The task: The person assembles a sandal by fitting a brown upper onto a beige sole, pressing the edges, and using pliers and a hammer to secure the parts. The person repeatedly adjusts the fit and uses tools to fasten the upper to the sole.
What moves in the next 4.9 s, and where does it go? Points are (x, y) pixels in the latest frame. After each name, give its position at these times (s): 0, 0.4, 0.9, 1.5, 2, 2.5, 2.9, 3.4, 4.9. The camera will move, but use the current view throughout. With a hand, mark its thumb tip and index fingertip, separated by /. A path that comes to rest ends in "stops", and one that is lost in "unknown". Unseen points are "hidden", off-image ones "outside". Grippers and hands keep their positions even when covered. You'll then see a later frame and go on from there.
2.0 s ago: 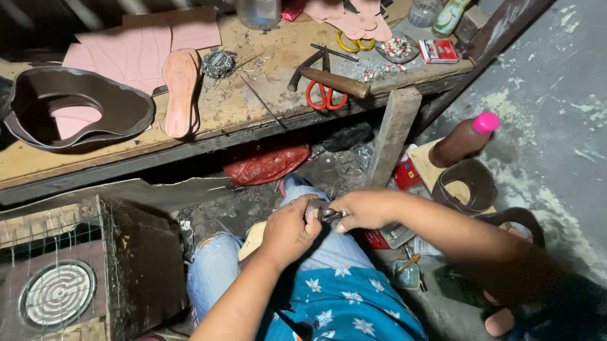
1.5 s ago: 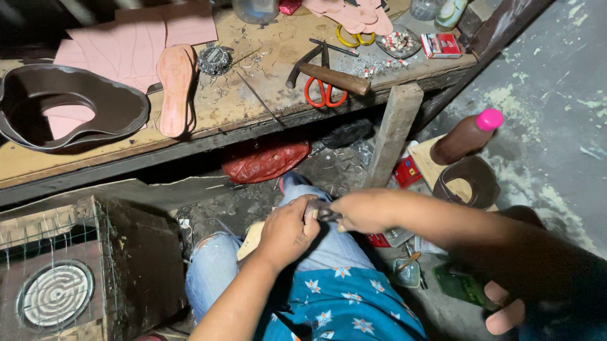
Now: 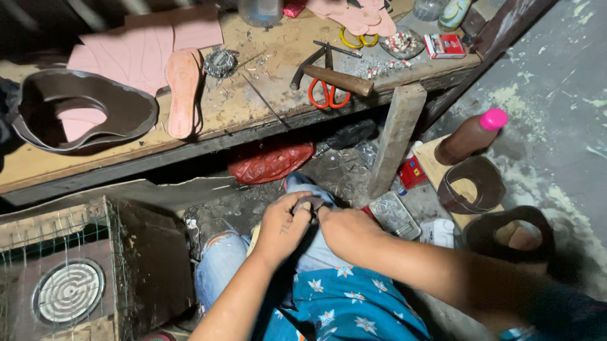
brown sandal upper with beige sole on a last: (303, 208) (308, 211) (311, 210) (303, 208) (306, 205) (306, 208) (306, 208) (308, 210) (285, 231)
metal pliers with gray handles: (320, 214) (332, 217) (332, 219) (329, 242) (355, 271) (352, 264) stops
hammer with wooden handle: (331, 76) (331, 76) (331, 76) (331, 76) (331, 76) (329, 76) (361, 160) (372, 196) (344, 180)
left hand: (307, 206)/(311, 197) (304, 215)/(307, 198) (307, 219)/(312, 200) (303, 209)/(306, 199) (307, 209)/(306, 199) (311, 214)/(311, 203) (312, 216)/(309, 205) (316, 217)/(311, 204) (323, 221)/(319, 204)
right hand: (330, 223)/(331, 218) (330, 238)/(331, 226) (332, 242)/(347, 236) (308, 250)/(313, 252) (337, 253)/(344, 232) (336, 95)/(352, 78) (355, 192)/(357, 168) (369, 219)/(370, 204) (332, 207)/(335, 201)

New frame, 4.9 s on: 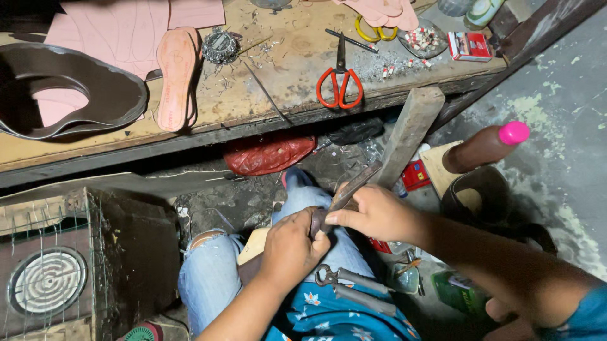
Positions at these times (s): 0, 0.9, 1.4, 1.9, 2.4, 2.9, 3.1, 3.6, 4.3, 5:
brown sandal upper with beige sole on a last: (280, 242) (283, 256) (289, 256) (293, 253) (292, 254) (280, 252) (249, 233) (204, 241) (205, 264) (207, 274)
metal pliers with gray handles: (352, 287) (352, 287) (352, 287) (352, 287) (352, 287) (352, 287) (352, 287) (352, 287) (255, 299) (257, 292)
hammer with wooden handle: (349, 197) (354, 226) (326, 211) (309, 221) (314, 230) (300, 116) (301, 100) stops
left hand: (322, 233)/(318, 214) (276, 209)/(275, 188) (242, 178)/(292, 186) (237, 178)/(287, 184) (236, 179)/(290, 184) (271, 207)/(275, 191) (242, 213)/(238, 191) (188, 224)/(175, 204) (204, 258)/(191, 236) (205, 277)/(186, 251)
right hand: (332, 219)/(336, 212) (334, 236)/(336, 223) (325, 234)/(331, 215) (324, 233)/(335, 213) (325, 243)/(317, 210) (322, 139)/(325, 108) (317, 120)/(320, 91) (345, 229)/(347, 202) (277, 304)/(247, 276) (250, 293)/(246, 285)

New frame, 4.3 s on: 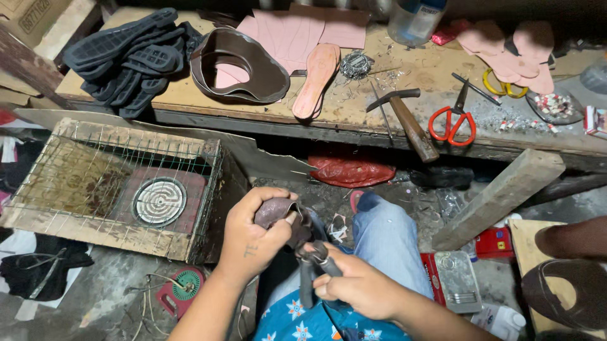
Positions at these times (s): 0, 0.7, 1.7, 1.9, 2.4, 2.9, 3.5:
brown sandal upper with beige sole on a last: (287, 224) (287, 231) (299, 237) (309, 256) (307, 227) (304, 215) (320, 209)
metal pliers with gray handles: (316, 268) (321, 262) (324, 269) (376, 305) (329, 267) (333, 251) (337, 241)
left hand: (288, 218)/(285, 197) (284, 233)/(279, 206) (297, 249)/(299, 221) (307, 276)/(319, 251) (298, 236)/(299, 209) (301, 221)/(299, 193) (318, 219)/(318, 191)
right hand: (325, 287)/(306, 253) (307, 266)/(304, 259) (328, 277)/(309, 273) (356, 293)/(336, 294) (310, 241)/(306, 234) (333, 251)/(328, 223) (342, 232)/(348, 216)

